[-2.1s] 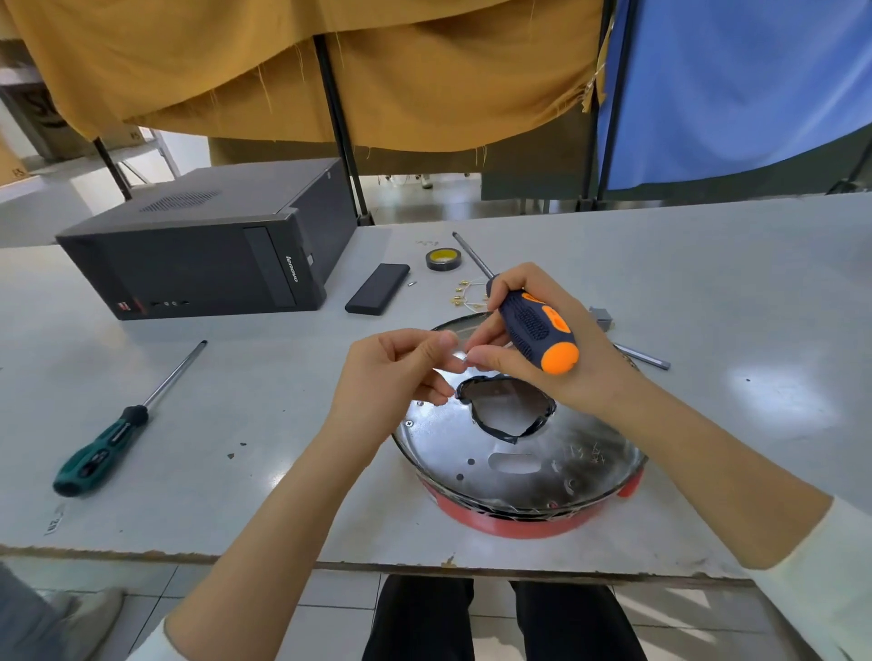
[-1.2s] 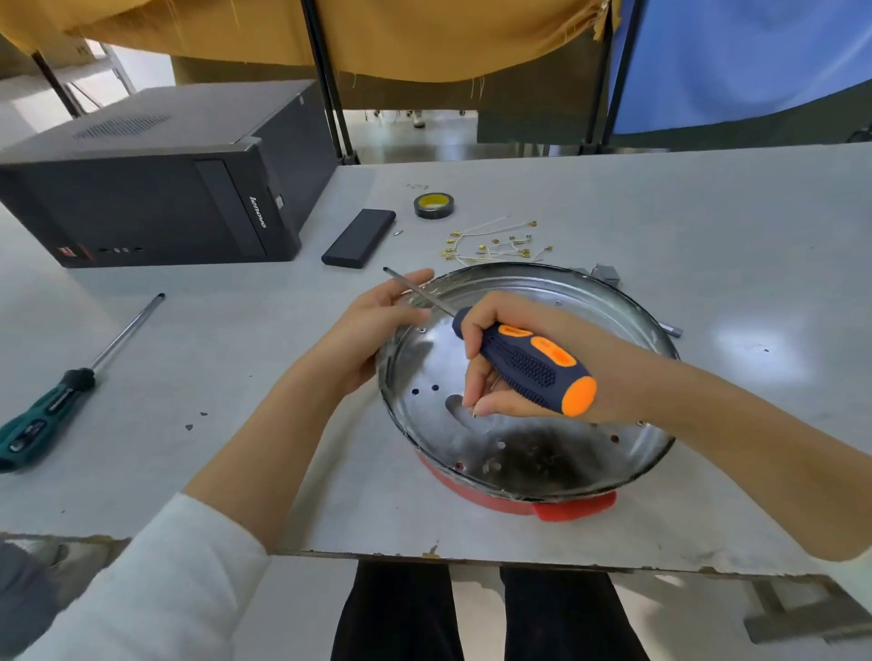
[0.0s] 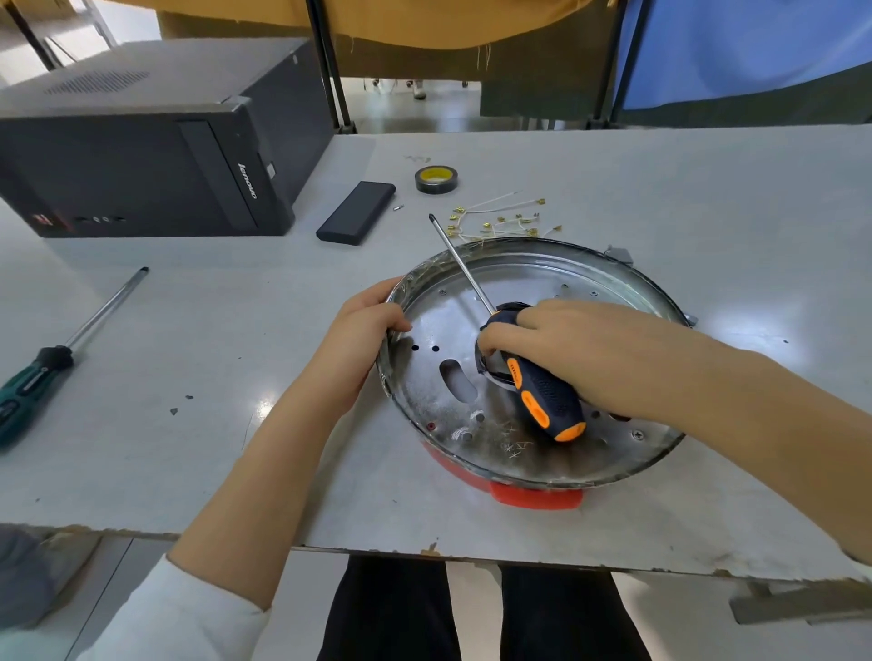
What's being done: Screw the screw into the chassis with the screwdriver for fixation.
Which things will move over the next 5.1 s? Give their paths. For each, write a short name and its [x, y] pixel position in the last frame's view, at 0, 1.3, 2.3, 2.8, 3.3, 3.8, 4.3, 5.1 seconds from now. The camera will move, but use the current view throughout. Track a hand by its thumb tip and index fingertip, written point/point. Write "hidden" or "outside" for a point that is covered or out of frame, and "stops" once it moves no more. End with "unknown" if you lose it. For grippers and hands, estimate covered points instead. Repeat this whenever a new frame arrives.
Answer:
left hand: [405, 331]/[442, 296] [410, 313]/[434, 287] stops
right hand: [567, 368]/[497, 358] [444, 387]/[438, 399] [417, 418]/[408, 417] [417, 418]/[411, 424] [424, 418]/[412, 418] [419, 419]/[416, 422] [420, 416]/[421, 420] [499, 333]/[444, 358]

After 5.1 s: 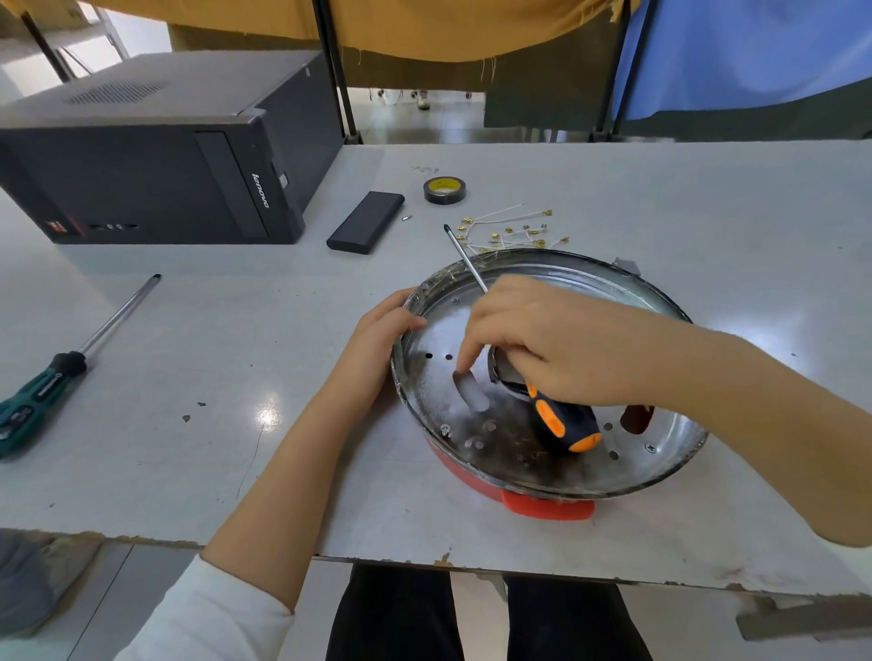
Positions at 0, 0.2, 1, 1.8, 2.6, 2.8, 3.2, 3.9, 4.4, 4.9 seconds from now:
navy and orange screwdriver: [526, 357] [547, 361] [569, 293] [592, 135] [582, 167] [564, 159] [558, 156] [520, 152] [472, 171] [443, 169]
left hand: [425, 326]/[449, 305] [426, 315]/[443, 295] [418, 347]/[405, 304] [410, 332]/[430, 288] [409, 332]/[429, 288] [417, 331]/[428, 286] [421, 362]/[437, 381] [419, 365]/[433, 385] [418, 368]/[437, 388] [411, 322]/[431, 294]
right hand: [513, 344]/[458, 367] [585, 351]/[501, 372] [550, 317]/[531, 260] [525, 128]/[549, 100] [527, 146]/[556, 118] [495, 149]/[528, 97] [484, 140]/[525, 84] [421, 166]/[486, 80] [389, 244]/[381, 175] [436, 219]/[416, 156]

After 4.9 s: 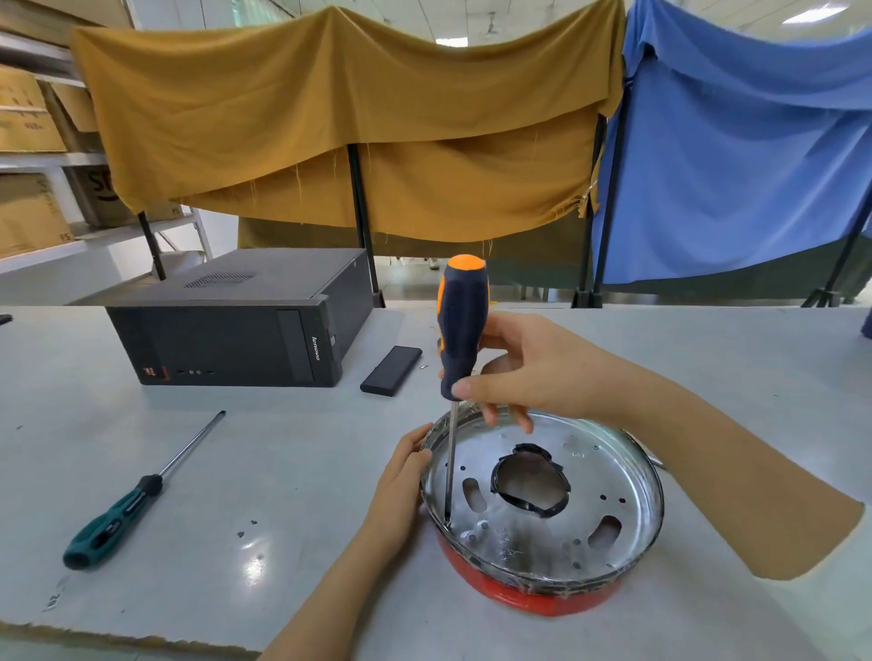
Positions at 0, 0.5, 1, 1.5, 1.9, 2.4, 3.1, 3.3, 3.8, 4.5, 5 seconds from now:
navy and orange screwdriver: [458, 367] [454, 362] [463, 361] [466, 362] [475, 366] [461, 364] [469, 359] [478, 358] [476, 359] [470, 373] [478, 371]
right hand: [453, 387]/[442, 353] [444, 386]/[436, 346] [446, 377]/[438, 350] [449, 372]/[441, 344] [456, 374]/[444, 345] [454, 378]/[438, 348] [439, 374]/[451, 348] [441, 367]/[450, 335] [435, 364]/[452, 334] [445, 397]/[426, 374] [459, 386]/[440, 355]

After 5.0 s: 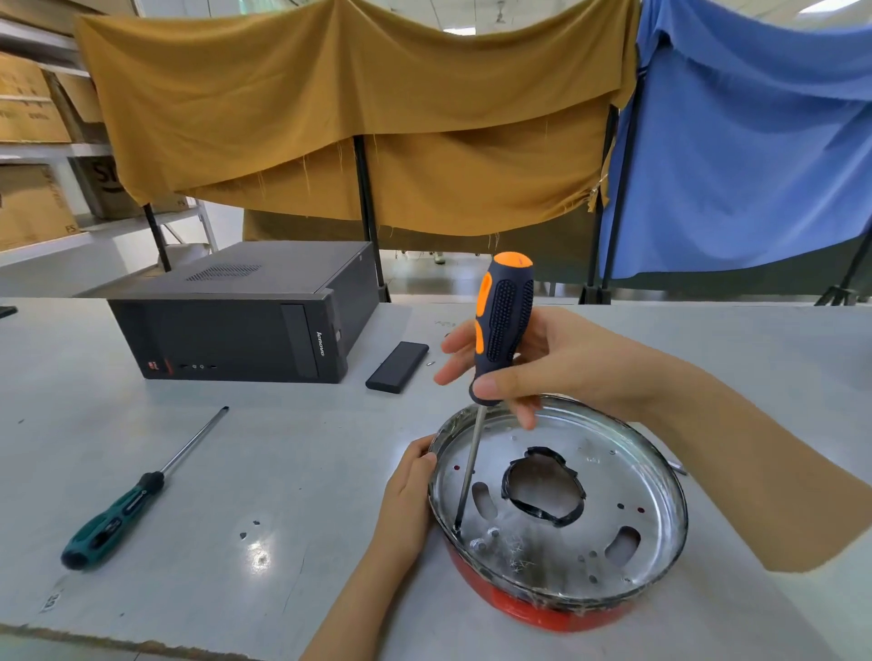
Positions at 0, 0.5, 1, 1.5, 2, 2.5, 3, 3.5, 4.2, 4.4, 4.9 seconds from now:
navy and orange screwdriver: [492, 372] [486, 369] [497, 367] [492, 363] [493, 360] [478, 366] [479, 360] [495, 364] [476, 359] stops
right hand: [472, 389]/[451, 355] [454, 392]/[440, 352] [465, 386]/[472, 346] [450, 366]/[470, 367] [460, 358]/[470, 358] [462, 380]/[461, 351] [459, 370]/[458, 336] [478, 364]/[465, 332] [459, 365]/[461, 329] [463, 365]/[452, 316] [442, 369]/[462, 317]

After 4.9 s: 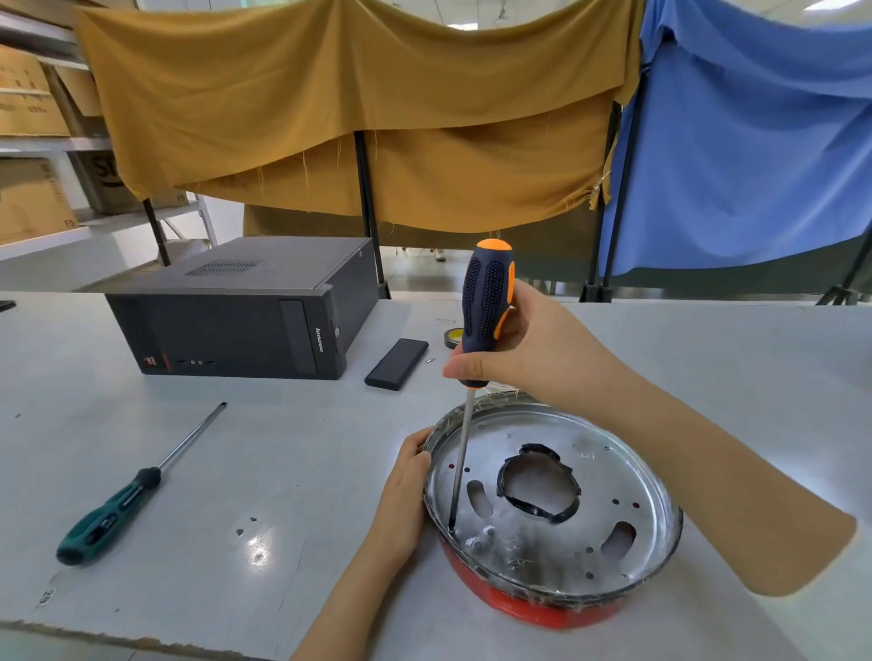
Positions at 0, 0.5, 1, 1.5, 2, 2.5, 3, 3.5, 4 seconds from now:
navy and orange screwdriver: [477, 357] [473, 355] [478, 360] [507, 370] [484, 360] [468, 362] [481, 371] [471, 370] [470, 363]
left hand: [437, 447]/[451, 431] [434, 478]/[437, 415] [436, 481]/[449, 418] [435, 476]/[442, 415] [435, 478]/[447, 419] [433, 481]/[444, 419] [438, 478]/[461, 422] [432, 481]/[452, 425] [436, 476]/[452, 424]
right hand: [441, 366]/[462, 313] [440, 357]/[463, 310] [468, 362]/[452, 332] [487, 380]/[460, 332] [448, 349]/[463, 332] [440, 367]/[450, 333] [428, 378]/[444, 377] [417, 331]/[441, 366] [421, 311]/[444, 353]

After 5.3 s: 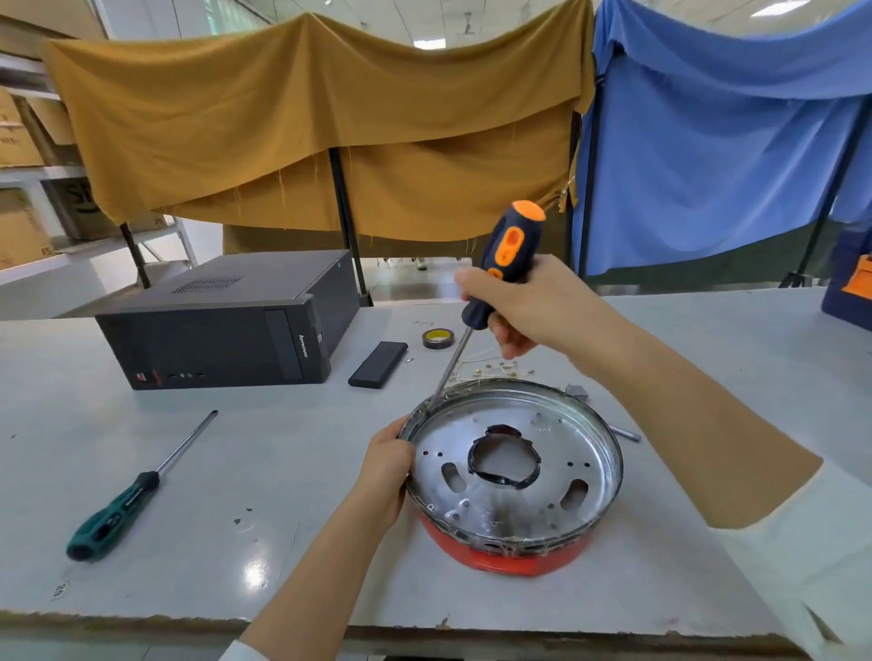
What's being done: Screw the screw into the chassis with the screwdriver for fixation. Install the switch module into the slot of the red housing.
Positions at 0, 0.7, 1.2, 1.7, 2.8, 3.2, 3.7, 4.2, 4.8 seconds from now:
navy and orange screwdriver: [486, 296] [652, 445] [662, 455] [633, 385] stops
round metal chassis with red housing: [510, 473] [456, 433] [499, 411] [502, 432] [507, 499] [514, 491] [512, 486] [492, 497] [492, 491]
left hand: [413, 475]/[447, 427] [366, 385]/[409, 325] [460, 347]/[533, 308] [513, 489]/[574, 451] [438, 412]/[457, 401] [443, 410]/[461, 399] [447, 428]/[450, 407] [425, 425]/[441, 407] [463, 387]/[462, 377]
right hand: [455, 273]/[462, 303] [674, 460]/[643, 440] [688, 442]/[643, 412] [582, 405]/[580, 422] [517, 404]/[503, 396] [485, 379]/[500, 395] [464, 404]/[450, 390] [490, 404]/[481, 386] [487, 386]/[493, 375]

